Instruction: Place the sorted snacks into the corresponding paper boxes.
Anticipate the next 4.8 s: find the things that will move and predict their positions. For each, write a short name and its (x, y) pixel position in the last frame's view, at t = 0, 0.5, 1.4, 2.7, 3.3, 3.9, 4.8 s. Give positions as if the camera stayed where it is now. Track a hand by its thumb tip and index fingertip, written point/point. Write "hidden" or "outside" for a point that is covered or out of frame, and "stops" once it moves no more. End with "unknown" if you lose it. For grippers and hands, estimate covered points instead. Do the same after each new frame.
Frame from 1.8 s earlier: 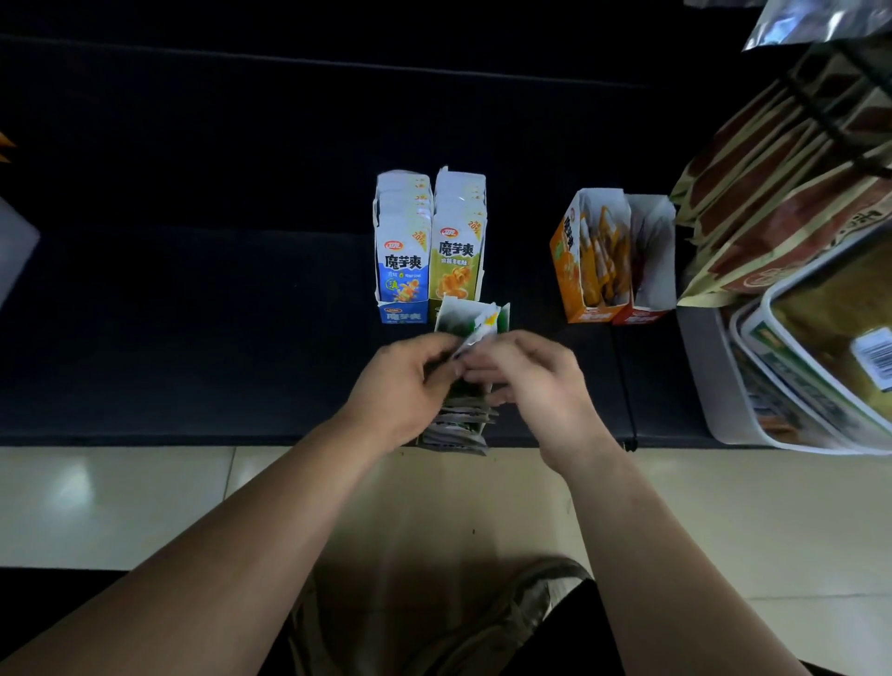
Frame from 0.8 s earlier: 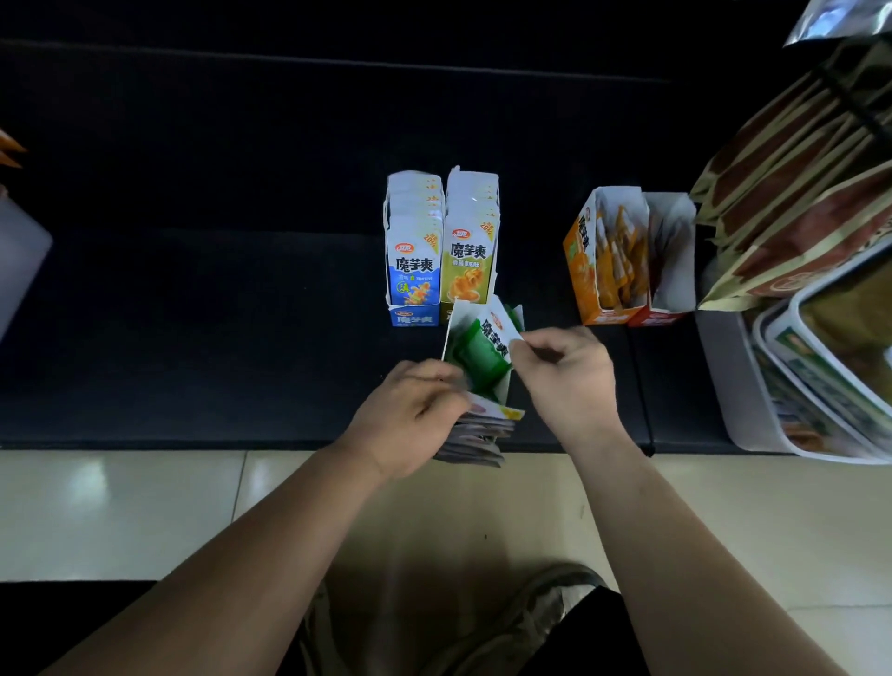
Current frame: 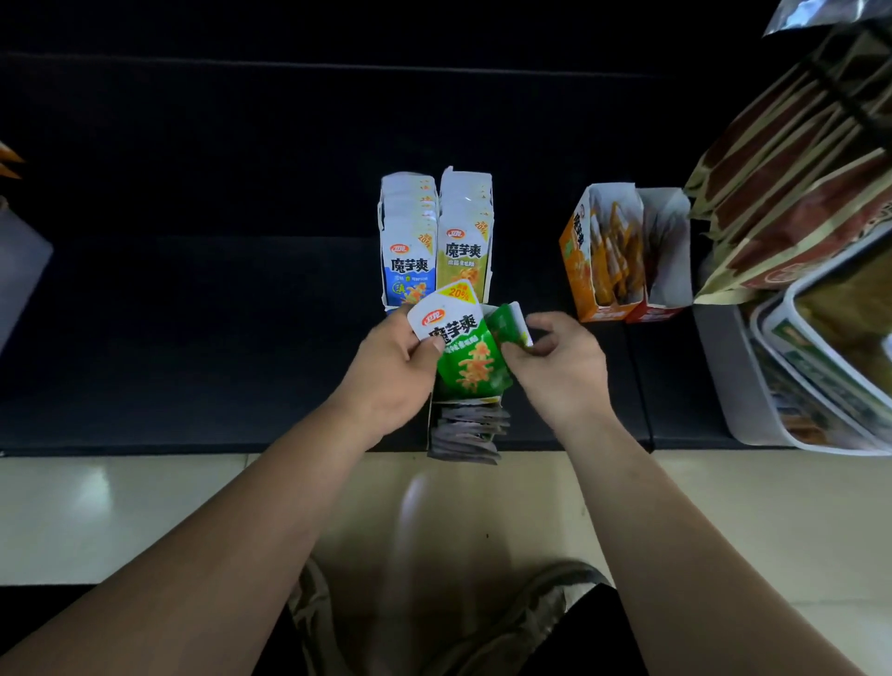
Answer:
green paper snack box: (467, 399) (467, 399) (475, 383) (455, 421) (452, 418) (442, 405) (439, 403)
green snack packet: (461, 342) (458, 396) hidden hidden hidden hidden hidden
green snack packet: (507, 329) (497, 322) (480, 345) (428, 376) (428, 376) (442, 342) (438, 338)
green snack packet: hidden hidden hidden hidden hidden (452, 385) (459, 363)
left hand: (436, 340)/(441, 315) (410, 390)/(447, 388) (445, 363)/(453, 345) (407, 417)/(435, 400) (379, 418)/(405, 427) (400, 349)/(429, 330) (427, 397)/(438, 392)
right hand: (504, 343)/(522, 321) (522, 319)/(519, 330) (499, 350)/(500, 366) (476, 396)/(479, 391) (486, 396)/(483, 392) (493, 374)/(488, 377) (454, 389)/(454, 367)

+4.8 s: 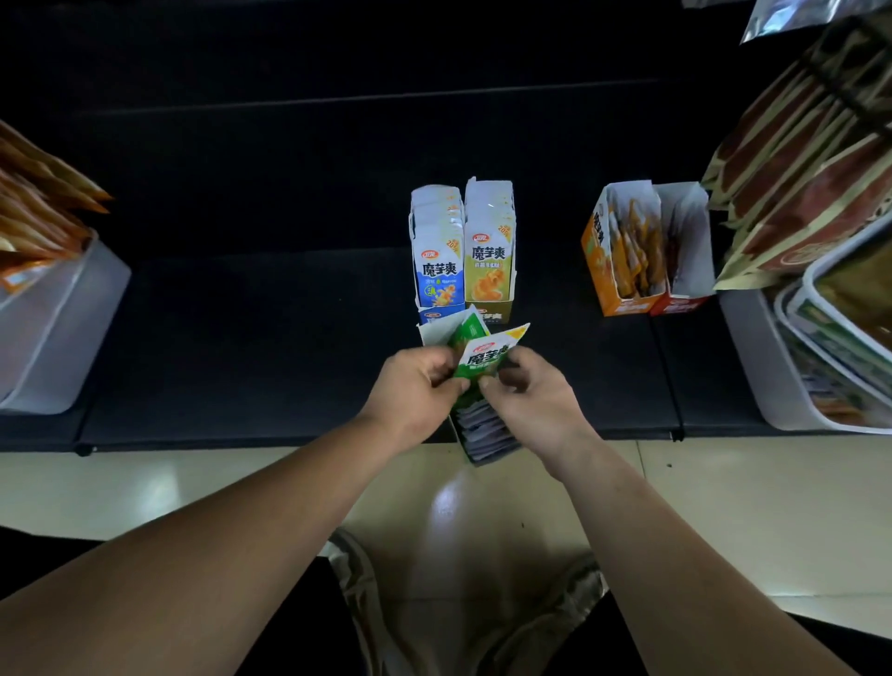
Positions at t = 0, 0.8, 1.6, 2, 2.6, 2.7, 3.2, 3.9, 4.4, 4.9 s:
green paper snack box: (474, 397) (474, 397) (474, 397) (474, 397) (474, 397) (474, 397) (474, 397) (466, 379) stops
green snack packet: (468, 330) (479, 337) (469, 331) (416, 309) (420, 290) (427, 283) (484, 311) hidden hidden hidden
green snack packet: (488, 353) hidden hidden (477, 333) hidden hidden hidden hidden hidden hidden
left hand: (460, 386)/(469, 380) (507, 363)/(487, 359) (466, 346)/(453, 350) (408, 310)/(397, 318) (390, 293)/(380, 282) (389, 294)/(382, 280) (422, 361)/(452, 351) (456, 446)/(458, 367) (461, 376)/(432, 347) (449, 340)/(435, 296)
right hand: (484, 376)/(484, 356) (507, 376)/(497, 345) (481, 359)/(474, 331) (510, 326)/(497, 324) (493, 360)/(464, 340) (501, 324)/(488, 320) (507, 301)/(504, 294) (510, 376)/(485, 349) (496, 369)/(505, 348) (473, 367)/(475, 323)

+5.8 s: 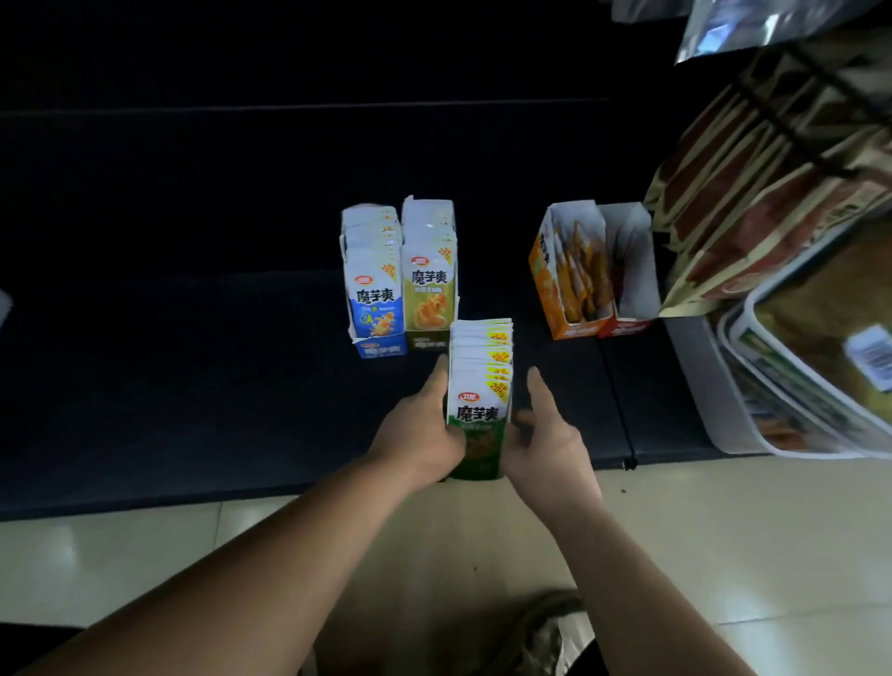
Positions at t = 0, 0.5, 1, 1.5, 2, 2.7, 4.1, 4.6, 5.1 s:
green paper snack box: (478, 414) (523, 334) (492, 279) stops
orange paper snack box: (573, 272) (573, 272) (573, 272) (575, 267) (571, 302) (532, 423) (519, 408) (515, 407) (493, 388)
orange snack packet: hidden hidden hidden hidden hidden hidden (501, 395) (490, 401) (463, 404)
left hand: (457, 430)/(455, 339) (496, 345)/(489, 288) (453, 348)/(457, 325) (471, 347)/(485, 336) (483, 368)/(497, 358) (491, 502)/(494, 470) (494, 409)/(490, 423) (479, 410)/(481, 418) (449, 414)/(449, 424)
right hand: (507, 428)/(531, 363) (526, 388)/(552, 338) (489, 325)/(519, 280) (550, 327)/(562, 301) (544, 375)/(554, 343) (527, 474)/(538, 518) (516, 406)/(536, 402) (499, 419)/(534, 405) (494, 397)/(511, 373)

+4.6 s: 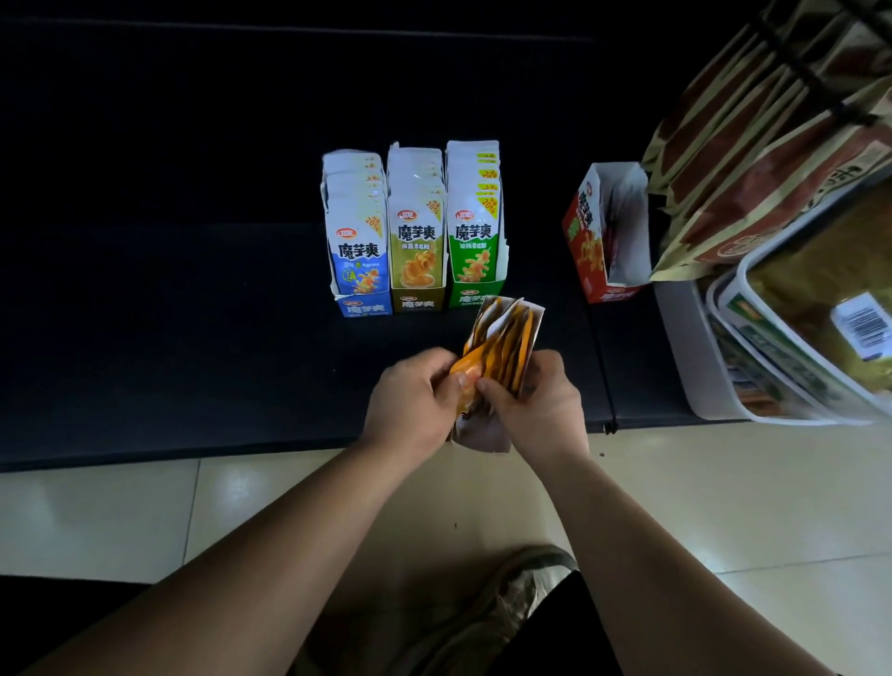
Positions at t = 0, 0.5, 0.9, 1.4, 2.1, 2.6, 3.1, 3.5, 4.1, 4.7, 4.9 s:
orange paper snack box: (499, 369) (477, 350) (478, 360) stops
orange snack packet: (474, 362) (445, 365) (439, 385) (501, 381) (472, 418) (471, 410) hidden hidden hidden hidden hidden
orange snack packet: hidden hidden hidden hidden (436, 321) (391, 348) (374, 328) (439, 401) (476, 381) (469, 419) hidden
left hand: (462, 371)/(464, 379) (431, 375)/(431, 384) (390, 368)/(397, 372) (433, 400)/(439, 395) (425, 317)/(421, 338) (365, 332)/(356, 315) (335, 310)/(325, 291) (387, 372)/(384, 363) (446, 403)/(461, 401) (451, 357)/(452, 378) (435, 363)/(453, 381)
right hand: (482, 381)/(517, 368) (478, 359)/(496, 336) (475, 385)/(482, 411) (514, 363)/(521, 369) (489, 422)/(470, 409) (468, 405)/(464, 405) (476, 387)/(461, 362) (461, 426)/(470, 375) (493, 388)/(497, 386) (496, 427)/(466, 408) (501, 431)/(464, 410)

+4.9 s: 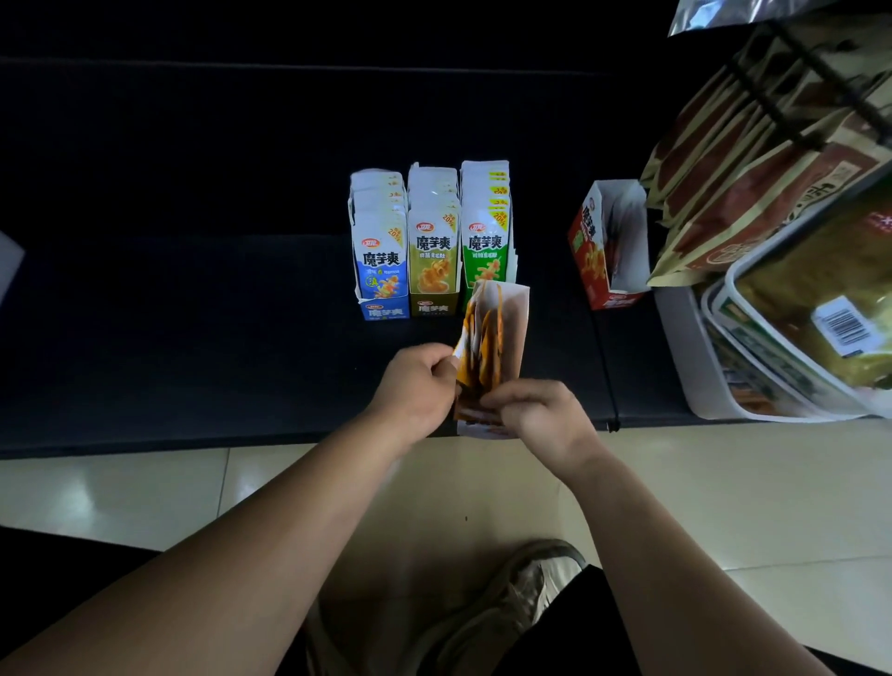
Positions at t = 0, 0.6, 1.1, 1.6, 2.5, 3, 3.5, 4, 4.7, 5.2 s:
orange snack packet: (466, 355) (446, 371) (509, 358) (490, 378) hidden hidden hidden hidden hidden hidden
orange snack packet: hidden hidden hidden hidden (467, 354) (405, 329) (465, 344) (491, 341) (497, 355) (493, 386)
left hand: (451, 357)/(467, 374) (389, 352)/(395, 347) (434, 345)/(454, 382) (454, 372)/(464, 377) (452, 364)/(469, 373) (348, 307)/(356, 308) (420, 351)/(417, 345) (430, 370)/(448, 378) (445, 388)/(456, 375) (456, 387)/(470, 381)
right hand: (511, 418)/(477, 399) (475, 425)/(475, 355) (526, 359)/(523, 346) (514, 371)/(503, 364) (483, 397)/(471, 393) (457, 402)/(471, 358) (504, 345)/(508, 302) (521, 315)/(527, 315) (519, 341)/(500, 338) (508, 378)/(491, 389)

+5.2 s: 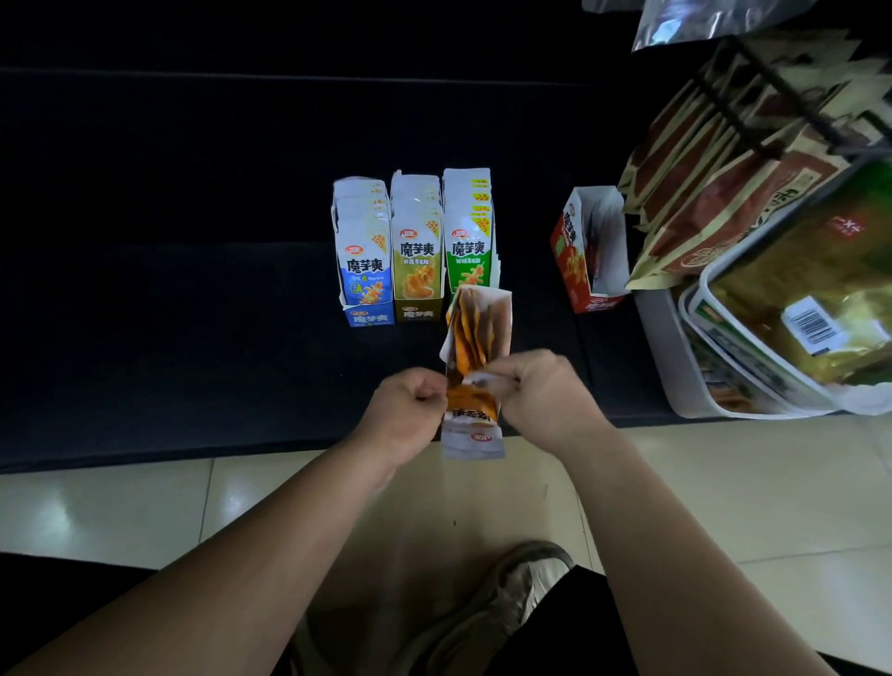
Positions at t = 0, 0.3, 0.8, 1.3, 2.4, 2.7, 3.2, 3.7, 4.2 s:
orange snack packet: hidden hidden hidden hidden (454, 332) (438, 301) (440, 326) (480, 315) (490, 312)
left hand: (441, 392)/(455, 385) (436, 369)/(446, 368) (453, 338)/(461, 343) (369, 313)/(382, 319) (449, 335)/(446, 349) (424, 300)/(429, 312) (386, 297)/(397, 301) (426, 325)/(433, 344) (423, 330)/(440, 336)
right hand: (491, 382)/(474, 393) (448, 402)/(443, 394) (463, 392)/(444, 388) (464, 372)/(465, 342) (497, 367)/(479, 357) (470, 393)/(444, 367) (482, 376)/(462, 325) (495, 311)/(492, 297) (508, 298)/(500, 297)

